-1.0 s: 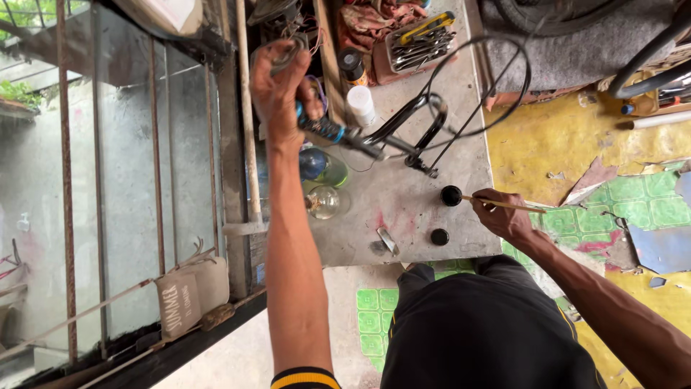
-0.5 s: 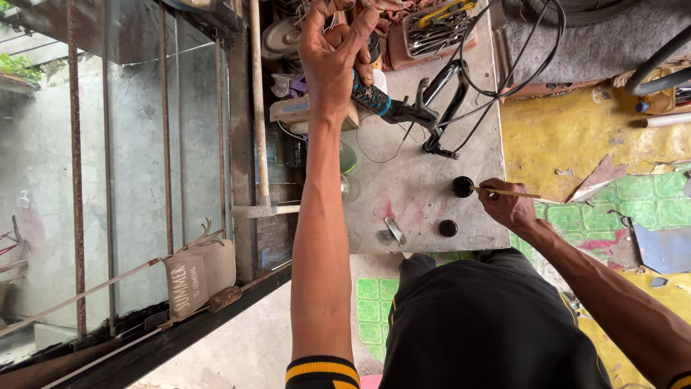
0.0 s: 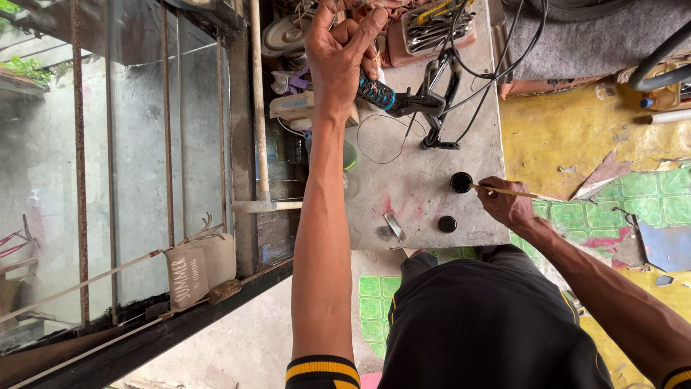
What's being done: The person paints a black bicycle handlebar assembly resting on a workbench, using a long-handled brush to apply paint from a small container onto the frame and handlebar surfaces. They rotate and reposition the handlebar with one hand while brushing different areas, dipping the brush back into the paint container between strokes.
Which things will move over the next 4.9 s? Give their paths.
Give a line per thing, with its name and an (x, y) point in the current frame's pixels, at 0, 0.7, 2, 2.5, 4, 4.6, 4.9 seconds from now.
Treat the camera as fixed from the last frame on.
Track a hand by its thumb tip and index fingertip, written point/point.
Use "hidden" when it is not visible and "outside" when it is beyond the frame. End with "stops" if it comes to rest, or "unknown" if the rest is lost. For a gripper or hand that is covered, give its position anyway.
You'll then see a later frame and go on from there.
black bicycle handlebar assembly: (430, 100) (444, 97) (441, 83) (441, 80) (450, 78) (449, 84) (442, 85)
long wooden paintbrush: (510, 192) (584, 191) (551, 157) (546, 154) (533, 177) (562, 127) (577, 150)
left hand: (376, 21)/outside (393, 16)/(379, 3) outside outside outside outside outside
right hand: (471, 180)/(473, 180) (544, 172)/(536, 169) (494, 110)/(499, 106) (488, 109)/(490, 104) (478, 139)/(476, 129) (486, 107)/(484, 95) (492, 122)/(491, 111)

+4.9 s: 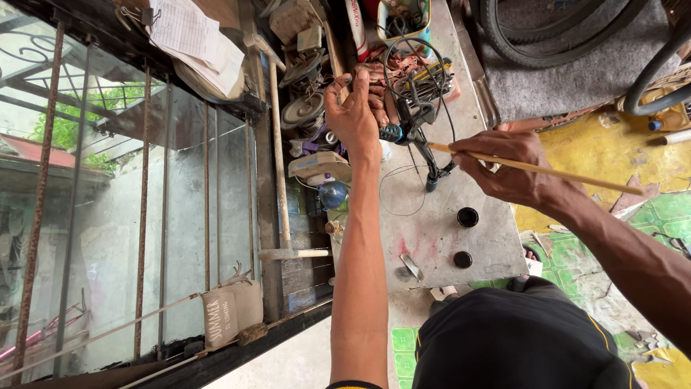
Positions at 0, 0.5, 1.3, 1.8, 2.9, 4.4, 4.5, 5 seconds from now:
long wooden paintbrush: (529, 168) (518, 155) (519, 159) (496, 207) (511, 180) (495, 72) (486, 67) (488, 61)
left hand: (362, 73)/(352, 77) (363, 74)/(352, 79) (358, 75)/(348, 82) (364, 67)/(359, 76) (381, 63)/(376, 65) (343, 93)/(343, 87) (345, 92)/(345, 86) (352, 95)/(349, 89)
right hand: (456, 155)/(453, 146) (454, 132)/(453, 127) (462, 131)/(461, 129) (448, 175)/(444, 168) (457, 150)/(455, 145) (439, 97)/(432, 97) (431, 100)/(425, 100) (432, 107)/(426, 106)

